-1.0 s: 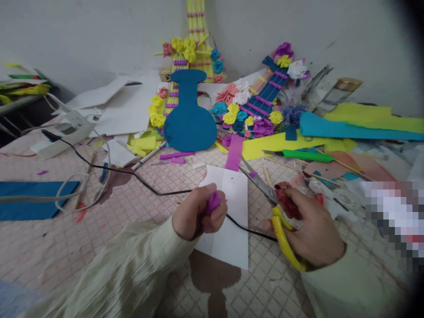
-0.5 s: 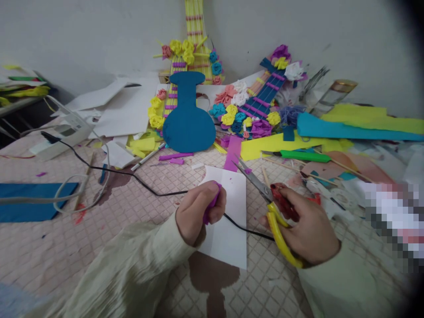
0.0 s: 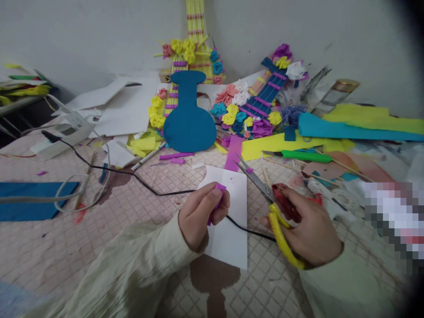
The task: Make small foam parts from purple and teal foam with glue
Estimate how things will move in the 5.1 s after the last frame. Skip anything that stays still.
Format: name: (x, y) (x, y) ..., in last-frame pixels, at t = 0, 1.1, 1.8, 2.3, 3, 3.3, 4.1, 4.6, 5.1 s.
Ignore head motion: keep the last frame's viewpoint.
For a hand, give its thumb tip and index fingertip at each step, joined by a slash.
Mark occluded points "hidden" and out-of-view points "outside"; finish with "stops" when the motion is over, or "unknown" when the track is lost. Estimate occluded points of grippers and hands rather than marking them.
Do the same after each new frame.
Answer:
scissors with red and yellow handles: (273, 201) (267, 197) (267, 196) (273, 189) (272, 189) (266, 188) (257, 196) (282, 174) (313, 137)
rolled purple foam tube: (215, 202) (214, 192) (213, 200) (211, 200) (202, 176) (176, 157) hidden hidden hidden
left hand: (221, 189)/(226, 209) (218, 185)/(224, 195) (219, 187)/(223, 200) (216, 185)/(222, 197) (199, 177)/(203, 179) (176, 155)/(179, 148) (224, 168)/(216, 174) (149, 171)/(145, 181) (179, 174)/(184, 169)
right hand: (264, 213)/(273, 198) (269, 210)/(280, 192) (271, 207)/(279, 194) (270, 200)/(282, 189) (268, 199)/(279, 188) (263, 199)/(273, 187) (258, 206)/(266, 190) (282, 185)/(283, 176) (297, 142)/(295, 143)

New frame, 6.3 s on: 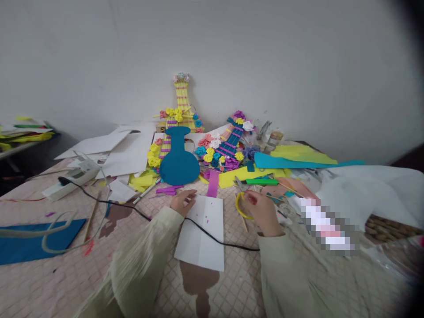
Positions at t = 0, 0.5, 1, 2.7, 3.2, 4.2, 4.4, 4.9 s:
small white roll: (193, 197) (217, 206) (218, 211) (250, 193) (252, 191) (249, 192) (248, 192) (226, 200)
wide purple foam strip: (213, 184) (213, 184) (213, 184) hidden (202, 154) (222, 190) stops
small purple foam piece: hidden hidden hidden hidden hidden (209, 172) (206, 167) (209, 189)
left hand: (194, 200)/(197, 192) (211, 212)/(215, 206) (205, 214)/(208, 208) unknown
right hand: (245, 197)/(244, 197) (217, 208)/(215, 209) (216, 215)/(213, 205) (245, 193)/(246, 185) (247, 193)/(247, 184) (244, 194)/(243, 185) (245, 194)/(243, 186) (223, 204)/(221, 197)

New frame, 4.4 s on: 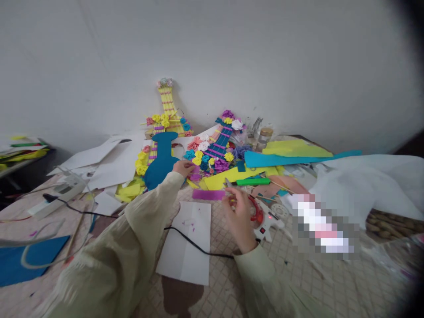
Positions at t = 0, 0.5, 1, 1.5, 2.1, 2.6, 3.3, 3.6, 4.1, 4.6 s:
small white roll: (230, 197) (209, 207) (197, 213) (190, 214) (192, 214) (189, 215) (191, 218) (192, 216) (201, 206) (204, 203)
small purple foam piece: (194, 171) (194, 196) (185, 207) (186, 217) (188, 217) (187, 219) (187, 223) (187, 221) (196, 207) hidden
left hand: (195, 166)/(194, 165) (193, 194)/(192, 193) (181, 203)/(184, 205) (186, 208)/(189, 213) (190, 213)/(190, 213) (187, 213)/(188, 213) (188, 214)/(188, 215) (189, 213)/(188, 215) (194, 199)/(193, 201) (198, 177)/(196, 172)
right hand: (227, 199)/(226, 190) (207, 211)/(206, 203) (199, 217)/(198, 215) (194, 218)/(192, 214) (191, 218)/(191, 214) (191, 217)/(190, 212) (194, 220)/(191, 216) (196, 218)/(194, 214) (207, 209)/(202, 206) (209, 206)/(204, 204)

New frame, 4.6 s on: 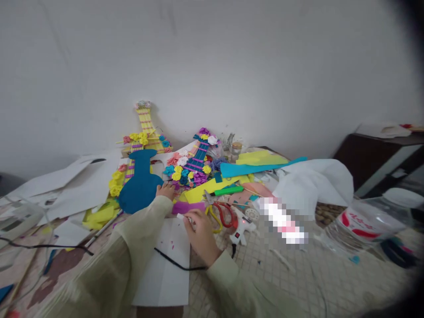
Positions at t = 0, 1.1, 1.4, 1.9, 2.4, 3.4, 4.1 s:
small white roll: (182, 217) (176, 221) (175, 225) (181, 221) (183, 217) (206, 199) (201, 201)
narrow purple foam strip: hidden (168, 220) (168, 232) (168, 232) (171, 226) hidden hidden
left hand: (178, 193)/(176, 188) (167, 217)/(168, 222) (166, 228)/(168, 234) (161, 230)/(163, 237) (161, 226)/(164, 231) (186, 205)/(187, 200) (183, 202)/(184, 199)
right hand: (187, 220)/(182, 218) (180, 223)/(178, 220) (178, 225)/(176, 229) (182, 221)/(182, 221) (184, 218)/(185, 220) (208, 201)/(207, 202) (205, 203)/(203, 205)

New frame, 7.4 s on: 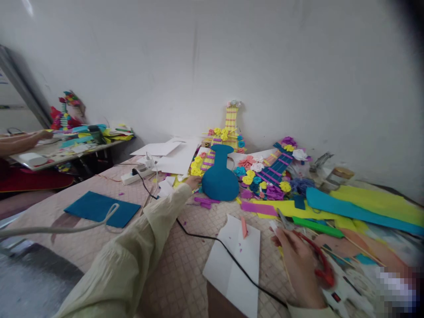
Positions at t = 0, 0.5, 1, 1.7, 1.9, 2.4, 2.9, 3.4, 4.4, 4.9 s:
small white roll: (274, 226) (274, 225) (274, 225) (273, 226) (275, 227) (280, 225) (284, 224) (282, 224) (263, 233) (263, 226)
right hand: (277, 230)/(275, 231) (278, 231)/(275, 232) (278, 231)/(275, 231) (278, 230)/(273, 230) (280, 229)/(274, 231) (284, 228)/(277, 229) (291, 229)/(281, 226) (290, 228)/(280, 226) (261, 235)/(256, 236) (269, 230)/(262, 232)

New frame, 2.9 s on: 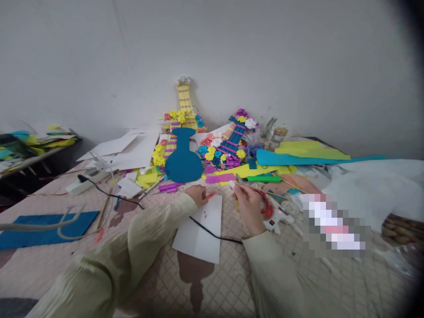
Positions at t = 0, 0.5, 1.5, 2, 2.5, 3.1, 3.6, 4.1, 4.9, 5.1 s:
small white roll: (233, 185) (232, 185) (218, 197) (218, 192) (218, 192) (223, 190) (225, 189) (227, 189) (210, 202) (208, 202)
wide purple foam strip: (221, 178) (221, 178) (221, 178) (221, 178) (208, 176) (207, 178) (208, 176) (205, 179) (205, 214) (202, 216)
small peach foam roll: (209, 195) (209, 195) hidden hidden hidden hidden hidden hidden (177, 185) (177, 185)
left hand: (207, 198)/(204, 199) (212, 196)/(214, 197) (186, 179)/(186, 176) (210, 180)/(210, 176) (198, 175)/(197, 178) (195, 178)/(196, 176) (202, 182)/(201, 177) (202, 180)/(202, 183) (207, 212)/(207, 206) (206, 211)/(207, 207)
right hand: (236, 187)/(232, 187) (236, 187)/(232, 187) (216, 199)/(214, 201) (221, 194)/(218, 197) (222, 193)/(219, 197) (228, 191)/(223, 193) (228, 191)/(224, 193) (230, 190)/(226, 191) (213, 202)/(210, 203) (211, 204)/(209, 206)

